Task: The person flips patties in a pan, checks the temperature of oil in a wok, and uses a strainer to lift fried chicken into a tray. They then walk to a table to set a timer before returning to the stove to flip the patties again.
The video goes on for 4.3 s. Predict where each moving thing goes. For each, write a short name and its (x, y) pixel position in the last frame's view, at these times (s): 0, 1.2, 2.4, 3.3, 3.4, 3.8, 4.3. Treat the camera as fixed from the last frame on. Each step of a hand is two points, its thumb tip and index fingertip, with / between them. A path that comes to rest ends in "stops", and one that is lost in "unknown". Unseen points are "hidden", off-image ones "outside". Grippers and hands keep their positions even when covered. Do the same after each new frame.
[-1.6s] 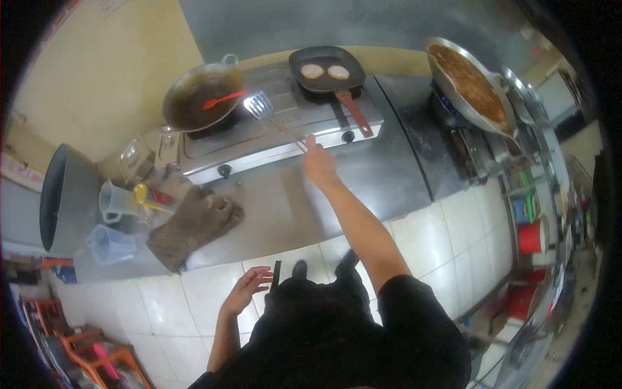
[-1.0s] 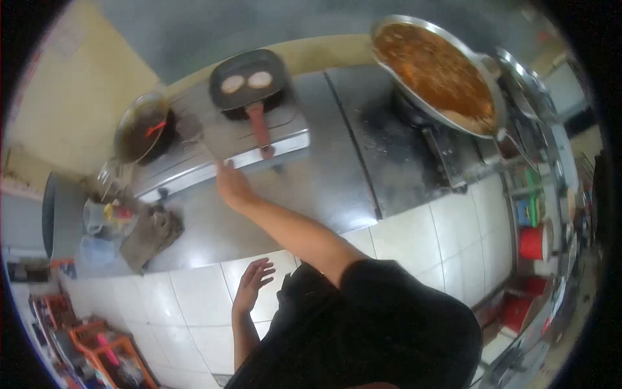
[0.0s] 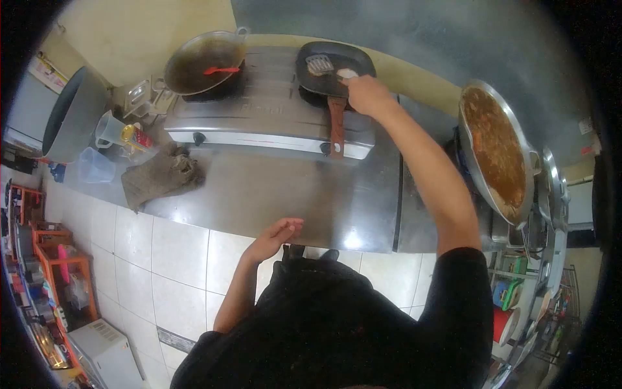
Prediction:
slotted metal spatula: (332, 72) (360, 87) (343, 60) (355, 86) (352, 92) (331, 79) (346, 60)
round patty: (317, 68) (317, 68) (322, 63) (305, 72) (305, 72) (313, 60) (322, 55)
left hand: (293, 224)/(301, 220) (339, 137)/(347, 145) (340, 191)/(337, 192) (330, 186)/(332, 184) (335, 160)/(335, 162) (344, 149)/(347, 152) (332, 227)/(334, 218)
right hand: (356, 90)/(351, 86) (380, 107)/(380, 103) (371, 85)/(364, 69) (379, 79)/(388, 81) (382, 77)/(393, 81) (345, 82)/(351, 92) (372, 93)/(372, 76)

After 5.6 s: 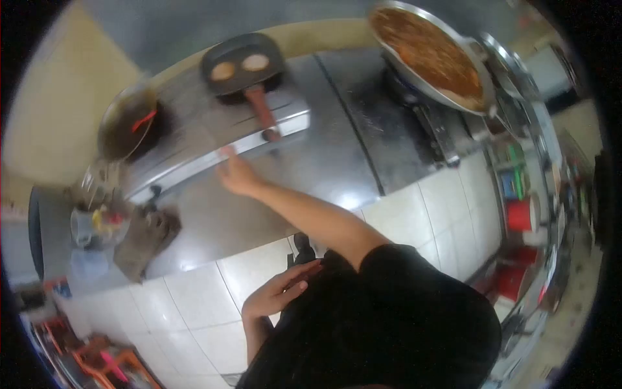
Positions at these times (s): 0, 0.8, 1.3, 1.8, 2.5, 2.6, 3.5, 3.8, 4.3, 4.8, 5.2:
large dark wire spider strainer with long wooden handle: hidden hidden (522, 330) (522, 330) (524, 342) (522, 347) (528, 362) (539, 348) (581, 251) hidden (596, 230)
silver wire spider strainer with wooden handle: hidden hidden (513, 324) (513, 324) (533, 321) (537, 320) (539, 323) (540, 317) (568, 297) hidden hidden
left hand: (309, 284)/(319, 264) (460, 197)/(456, 196) (444, 167)/(439, 168) (493, 233)/(491, 227) (559, 298)/(556, 303) (561, 297)/(558, 302) (552, 303)/(549, 308) (545, 311)/(545, 307) (559, 292)/(566, 289) (558, 348)/(563, 333) unknown
right hand: (221, 163)/(224, 147) (461, 287)/(457, 290) (477, 283)/(473, 286) (514, 329)/(513, 325) (523, 342)/(522, 341) (521, 345)/(519, 345) (526, 361)/(524, 361) (536, 352)/(534, 351) (575, 265)/(575, 259) (545, 202)/(546, 192) (511, 122)/(513, 115)

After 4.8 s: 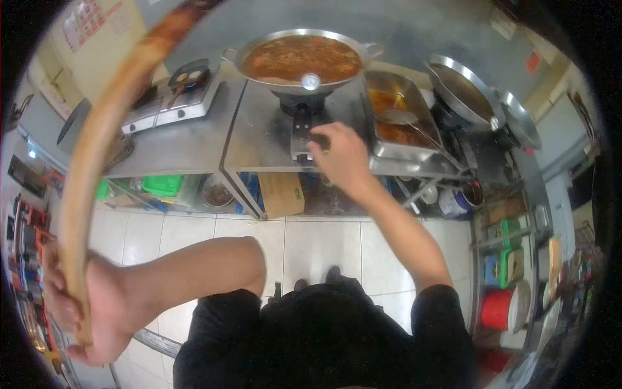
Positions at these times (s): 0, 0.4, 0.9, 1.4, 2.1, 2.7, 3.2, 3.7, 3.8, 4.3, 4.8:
large dark wire spider strainer with long wooden handle: (141, 58) (136, 49) (187, 18) (227, 6) (278, 11) (269, 19) (260, 19) (251, 18) (245, 11) outside (246, 14)
dial probe thermometer: (310, 81) (313, 80) (332, 50) (365, 29) (468, 94) (462, 96) stops
metal fine-mesh skimmer: (412, 124) (412, 124) (412, 124) (412, 124) (412, 124) (412, 124) (412, 124) (411, 123) (411, 118) (435, 110) (367, 48)
left hand: (78, 359)/(82, 330) (62, 325)/(63, 258) (72, 151)/(96, 105) (103, 77)/(126, 45) (200, 17)/(227, 13) (193, 17)/(213, 20) unknown
right hand: (320, 143)/(325, 128) (318, 80)/(318, 72) (338, 49)/(338, 39) (364, 28)/(369, 23) (468, 96)/(469, 84) (464, 99)/(463, 87) (462, 100)/(463, 88) (445, 153)/(451, 146) (445, 152)/(449, 145) (425, 161)/(427, 160) (395, 54)/(393, 49)

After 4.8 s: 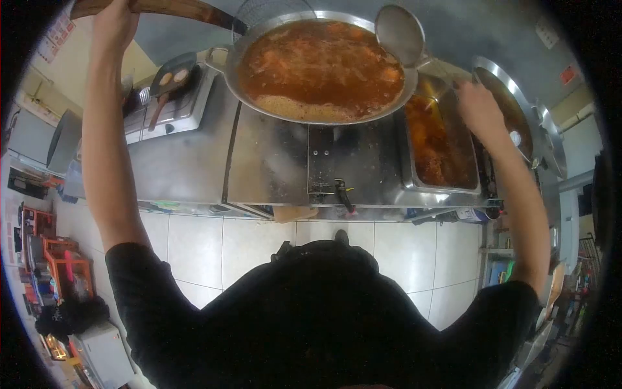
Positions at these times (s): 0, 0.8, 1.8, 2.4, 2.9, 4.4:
large dark wire spider strainer with long wooden handle: (209, 14) (184, 36) (205, 87) (207, 90) (205, 67) (203, 81)
metal fine-mesh skimmer: (416, 56) (383, 84) (340, 55) (392, 34) (379, 37) (352, 25)
batch of fried chicken pieces: (319, 61) (319, 61) (312, 60) (304, 67) stops
left hand: outside outside (91, 77)/(109, 70) (71, 90)/(91, 79) (76, 21)/(102, 28) (74, 84)/(100, 82)
right hand: (466, 90)/(461, 77) (433, 102)/(428, 100) (396, 75)/(390, 63) (448, 49)/(446, 44) (419, 52)/(419, 48) (442, 45)/(420, 26)

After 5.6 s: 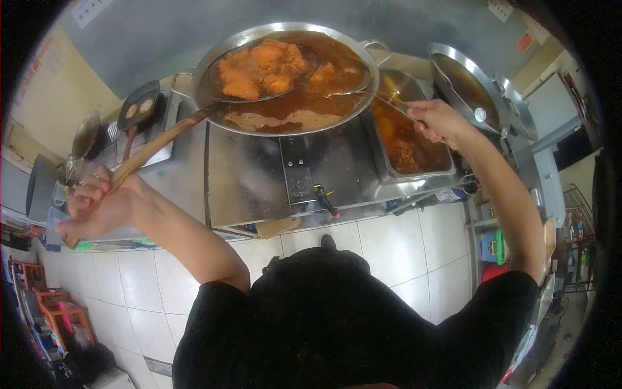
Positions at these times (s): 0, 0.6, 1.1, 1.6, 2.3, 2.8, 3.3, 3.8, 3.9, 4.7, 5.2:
large dark wire spider strainer with long wooden handle: (190, 121) (189, 115) (189, 125) (181, 128) (190, 124) (191, 127) (191, 113) (175, 88) (170, 82) (178, 103) hidden
metal fine-mesh skimmer: (360, 91) (341, 98) (369, 72) (371, 65) (328, 40) (355, 28) (365, 45) (370, 55) (362, 59) (364, 68) outside
batch of fried chicken pieces: (260, 68) (258, 64) (260, 71) (249, 77) (244, 79) (253, 81) (267, 66) (258, 59) (258, 56) (299, 56) (308, 67)
left hand: (58, 236)/(88, 203) (62, 268)/(85, 218) (70, 277)/(87, 227) (61, 264)/(82, 219) (73, 199)/(110, 165) (71, 223)/(106, 185) (62, 263)/(83, 207) (26, 292)/(33, 214) unknown
right hand: (412, 109)/(406, 108) (390, 114)/(384, 111) (412, 100)/(411, 93) (425, 92)/(423, 85) (385, 23)/(382, 19) (421, 28)/(420, 23) (425, 76)/(409, 57) (421, 89)/(420, 84) (414, 87)/(410, 82) (402, 66)/(405, 76) (460, 11)/(458, 20)

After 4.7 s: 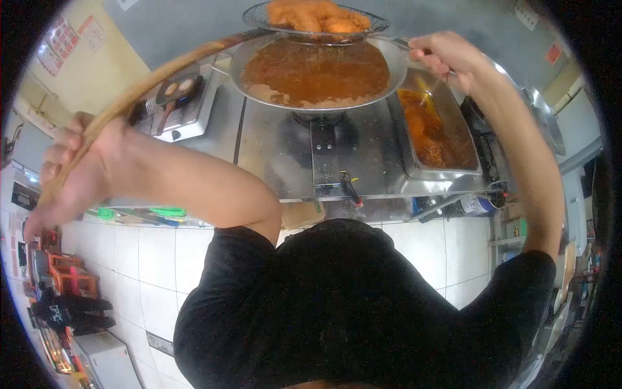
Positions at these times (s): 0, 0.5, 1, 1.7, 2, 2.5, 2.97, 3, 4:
large dark wire spider strainer with long wooden handle: (219, 45) (92, 4) (213, 59) (190, 9) (224, 64) (225, 58) (226, 53) (227, 58) (235, 79)
metal fine-mesh skimmer: (379, 39) outside (398, 47) outside (394, 50) (389, 46) (385, 43) (385, 46) (392, 64)
batch of fried chicken pieces: (317, 17) (322, 21) (328, 27) outside (321, 29) (319, 24) (319, 19) (319, 21) (327, 42)
right hand: (413, 38)/(415, 45) outside (446, 51)/(440, 52) (444, 10)/(435, 12) (433, 57)/(426, 57) outside (432, 55)/(426, 51) (432, 57)/(426, 54) (431, 75)/(428, 69)

